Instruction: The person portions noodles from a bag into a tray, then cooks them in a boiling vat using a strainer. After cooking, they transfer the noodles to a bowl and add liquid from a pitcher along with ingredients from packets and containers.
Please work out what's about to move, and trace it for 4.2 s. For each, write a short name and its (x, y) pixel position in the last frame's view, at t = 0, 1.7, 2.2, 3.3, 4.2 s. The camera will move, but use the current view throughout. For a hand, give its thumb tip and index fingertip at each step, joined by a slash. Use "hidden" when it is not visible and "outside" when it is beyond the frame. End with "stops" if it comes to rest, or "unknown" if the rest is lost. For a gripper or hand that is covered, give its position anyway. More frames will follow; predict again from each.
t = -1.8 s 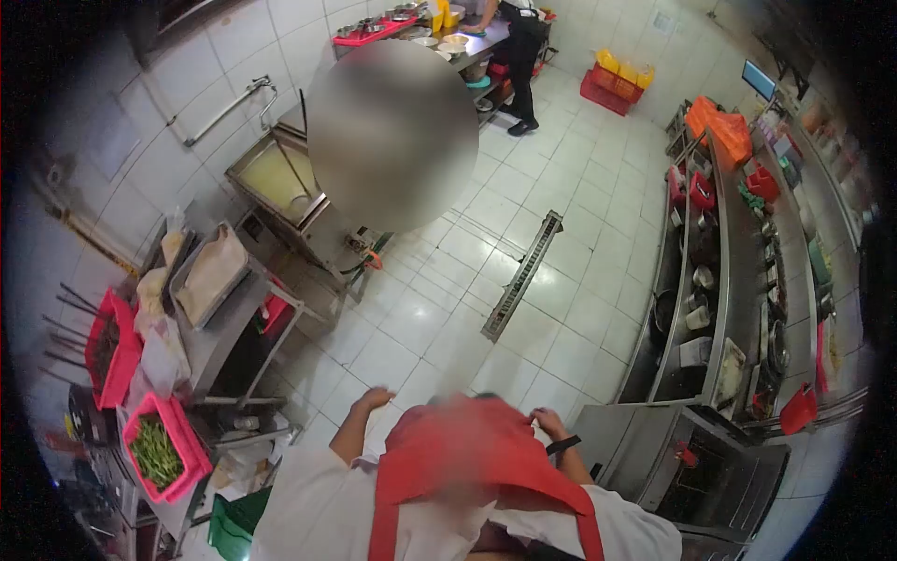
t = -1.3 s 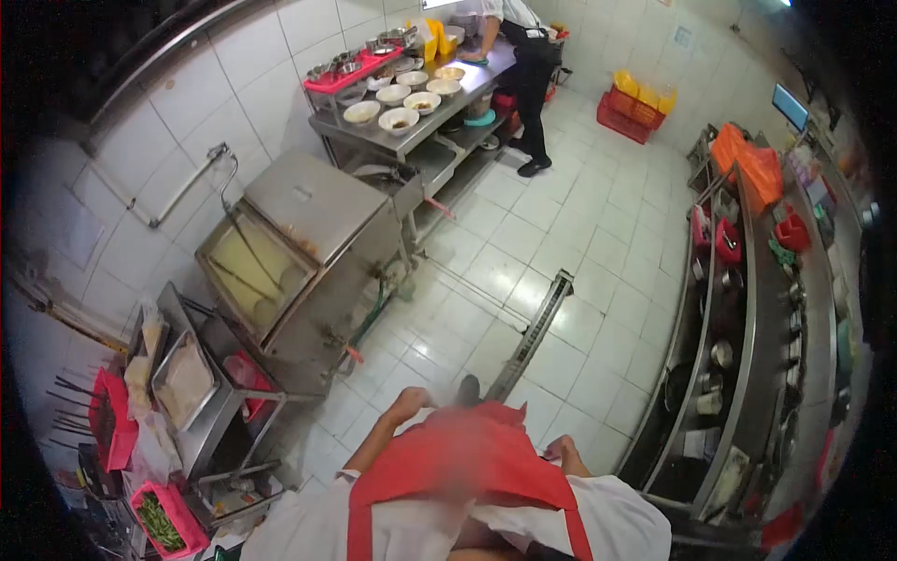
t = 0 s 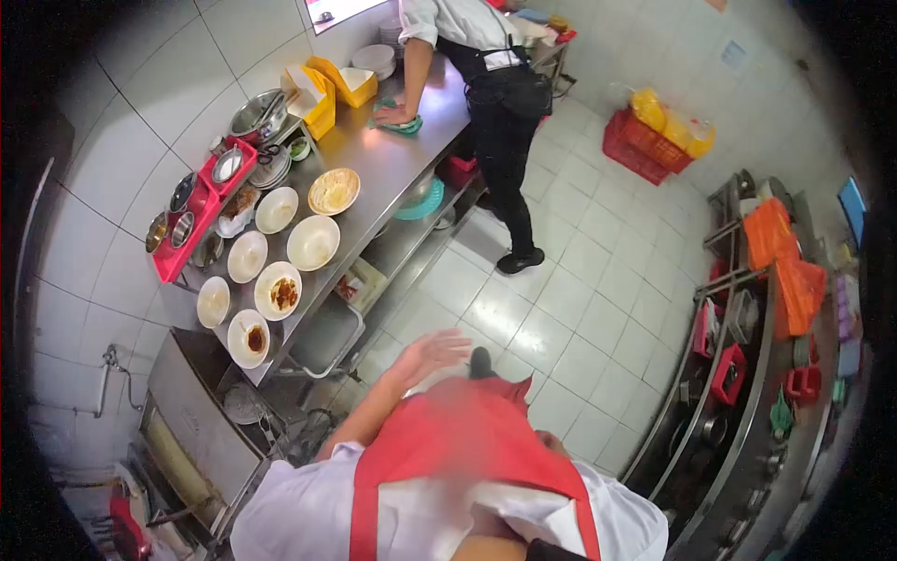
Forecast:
yellow and white takeaway box: (320, 81) (329, 51) (332, 38) (354, 118) (358, 113)
green cloth: (399, 121) (399, 121) (399, 121) (424, 99) (439, 82)
left hand: (438, 333)/(463, 334) (341, 66)/(328, 59) (330, 47)/(326, 51) (320, 124)/(312, 119) (361, 68)/(352, 66)
right hand: (542, 426)/(545, 427) (467, 169)/(464, 181) (429, 128)/(425, 136) (432, 90)/(434, 94) (443, 95)/(438, 82)

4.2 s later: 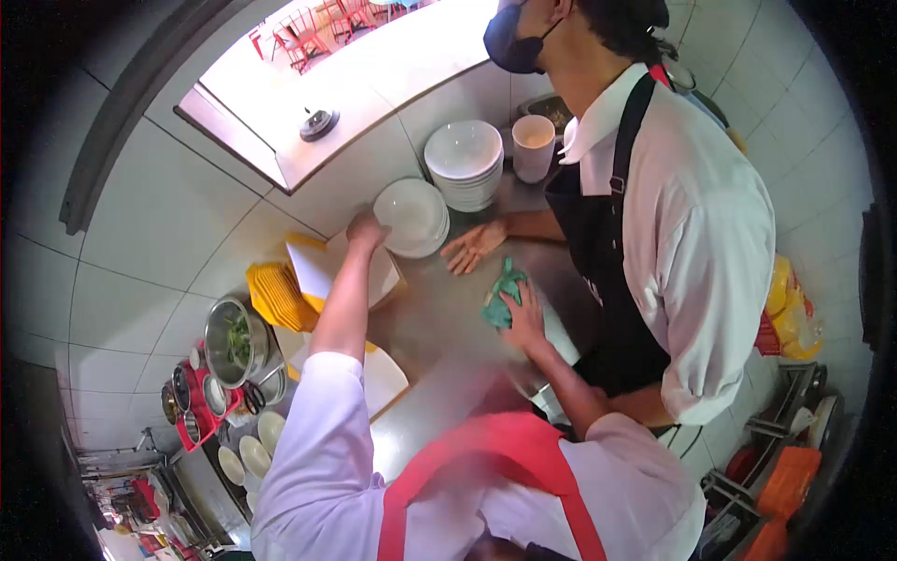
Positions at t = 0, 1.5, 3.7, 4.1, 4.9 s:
white bowl: (409, 212) (445, 334) stops
left hand: (386, 224)/(374, 209) (426, 353)/(409, 344) (686, 546)/(682, 536) outside outside
right hand: (502, 323)/(502, 293) (530, 381)/(534, 356) (639, 492)/(638, 485) outside outside

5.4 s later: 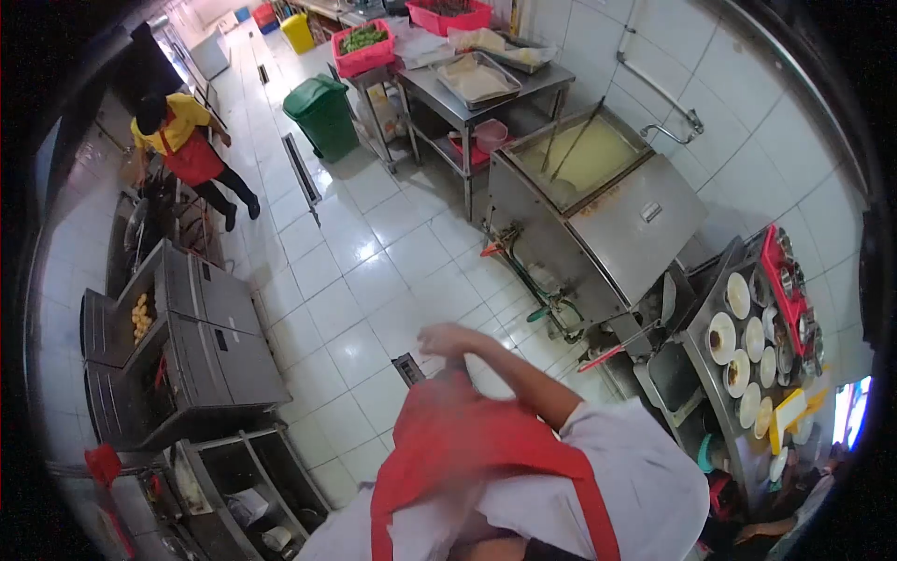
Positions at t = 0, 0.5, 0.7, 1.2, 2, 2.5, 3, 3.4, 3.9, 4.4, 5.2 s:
clear plastic bag of noodles: (476, 41) (476, 41) (476, 41) (476, 41) (490, 33) (496, 38) (492, 43) (479, 28) (483, 32) (490, 52) (490, 45)
portion of noodles: hidden hidden hidden hidden hidden (506, 37) (508, 28) (485, 33) (489, 42) (497, 39) (475, 69)
left hand: (376, 451)/(383, 458) (337, 207)/(341, 211) (368, 186)/(372, 192) (436, 43)/(436, 44) (495, 13)/(494, 17) (493, 18)/(495, 22) (475, 31)/(478, 34) (478, 12)/(480, 15) (475, 11)/(476, 15) (464, 40)/(466, 41) (461, 73)/(474, 68)
right hand: (422, 350)/(420, 338) (422, 201)/(424, 203) (420, 140)/(423, 143) (442, 69)/(447, 72) (490, 33)/(496, 34) (509, 31)/(510, 35) (500, 24)/(514, 29) (485, 22)/(488, 25) (485, 33)/(498, 34) (495, 36)/(502, 40) (474, 68)/(486, 69)

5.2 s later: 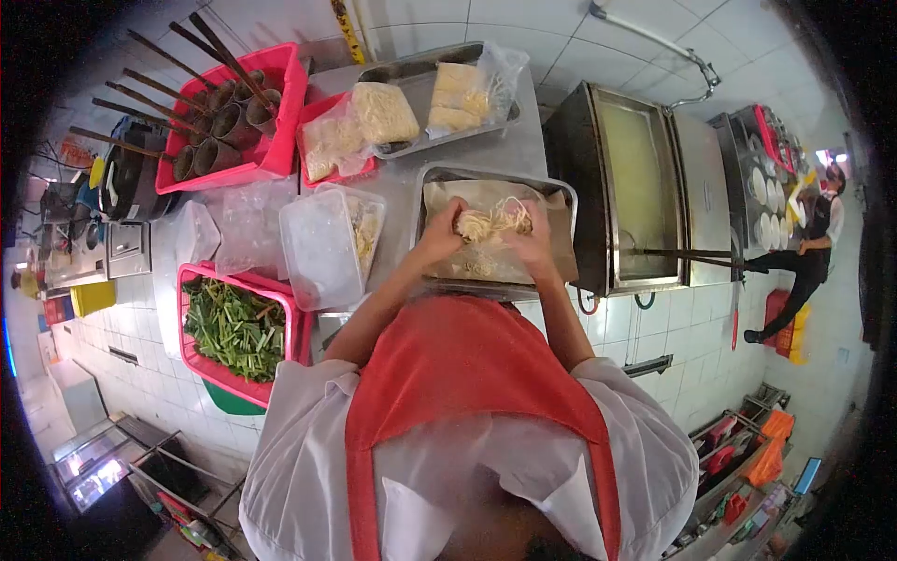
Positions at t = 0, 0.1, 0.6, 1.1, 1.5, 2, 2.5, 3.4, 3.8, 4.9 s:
portion of noodles: (492, 220) (483, 223) (504, 218) (488, 212) (489, 217) (493, 230) (479, 236) (473, 248) (464, 208) (257, 45)
wooden-handled noodle strainer: hidden hidden hidden hidden hidden hidden hidden (257, 112) (257, 112) (225, 75)
left hand: (473, 242)/(473, 212) (475, 236)/(473, 208) (471, 235)/(473, 213) (467, 226)/(469, 206) (472, 227)/(477, 209) (455, 218)/(447, 204) (482, 243)/(477, 211) (362, 223)/(361, 218) (358, 187)/(357, 182) (216, 71)/(216, 61)
right hand: (500, 227)/(510, 209) (501, 233)/(508, 216) (514, 222)/(522, 212) (503, 227)/(508, 212) (506, 233)/(513, 218) (524, 232)/(530, 212) (474, 257)/(487, 223) (480, 254)/(482, 227) (464, 204)/(458, 194) (240, 52)/(245, 39)

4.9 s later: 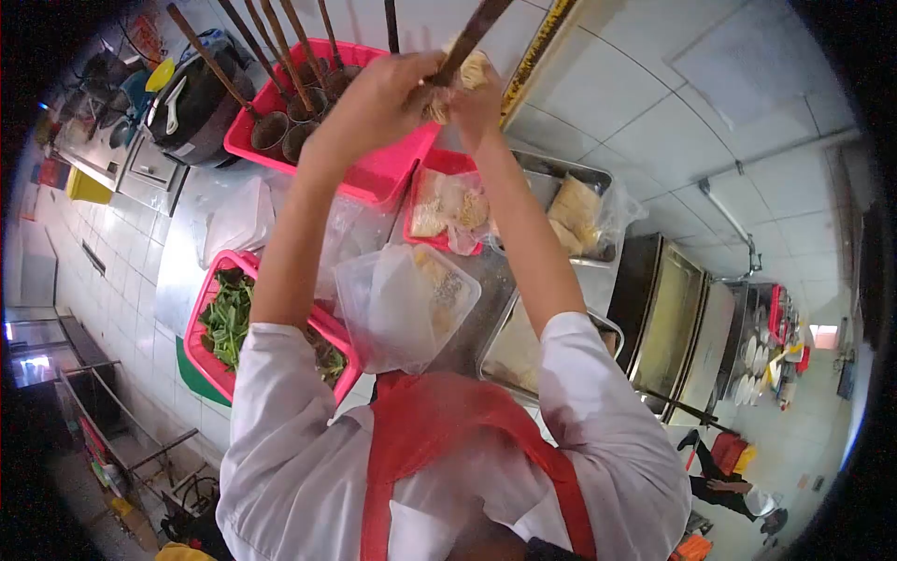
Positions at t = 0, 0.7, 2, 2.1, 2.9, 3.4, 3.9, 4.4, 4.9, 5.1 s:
portion of noodles: (462, 77) (700, 395) (737, 397) (750, 400) (744, 402) (723, 399) hidden hidden hidden hidden
yellow wontons: hidden hidden hidden hidden (733, 366) (743, 388) (677, 415) (695, 421) (711, 427) (695, 434)
wooden-handled noodle strainer: (432, 98) (689, 379) (730, 388) (744, 391) (737, 392) (714, 391) (696, 394) (678, 387) (686, 383) (687, 386)
left hand: (439, 94)/(446, 82) (717, 382)/(722, 378) (726, 399)/(730, 403) (733, 410)/(736, 415) (733, 406)/(737, 410) (725, 392)/(727, 392) (702, 405)/(703, 402) (681, 405)/(689, 398) (699, 398)/(686, 396) (700, 404)/(689, 398)
right hand: (442, 72)/(450, 58) (700, 318)/(706, 306) (745, 427)/(744, 423) (751, 410)/(752, 406) (737, 367)/(739, 364) (752, 377)/(748, 372) (674, 416)/(679, 403) (684, 406)/(684, 401) (710, 424)/(711, 418) (692, 433)/(693, 427)

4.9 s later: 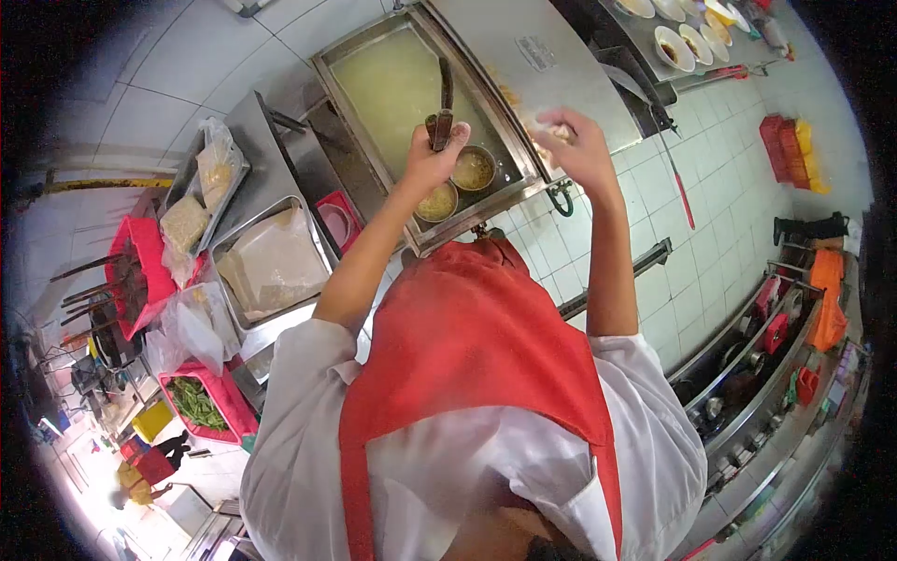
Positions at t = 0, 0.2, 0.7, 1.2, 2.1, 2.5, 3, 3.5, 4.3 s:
portion of noodles: hidden hidden hidden hidden (477, 127) (453, 146) (443, 153) stops
yellow wontons: (556, 136) (563, 167) (556, 161) hidden hidden hidden hidden hidden hidden
wooden-handled noodle strainer: (440, 129) (433, 135) (445, 140) (484, 128) (477, 128) (453, 147) (447, 156) (442, 158) (438, 158)
dark-handled noodle strainer: (436, 201) (434, 200) (445, 194) (468, 180) (449, 191) (440, 196) (438, 201) stops
dark-handled noodle strainer: (472, 168) (471, 170) (483, 166) (521, 157) (514, 154) (494, 171) (487, 177) (482, 174) hidden
metal tongs with dark handle: hidden hidden hidden (661, 115) (555, 155) (469, 153) (459, 172) (466, 172) (454, 169)
left hand: (466, 127)/(457, 142) (464, 133)/(457, 142) (455, 109)/(448, 134) (457, 132)/(452, 139) (500, 161)/(486, 183) (514, 198)/(496, 216) (513, 206)/(498, 225) (525, 221)/(497, 232) (525, 226)/(498, 234)
right hand: (539, 137)/(541, 125) (548, 171)/(547, 161) (561, 148)/(567, 137) (666, 127)/(673, 125) (585, 160)/(581, 154) (483, 166)/(487, 167) (479, 186)/(482, 182) (480, 175)/(487, 175) (476, 186)/(480, 182)

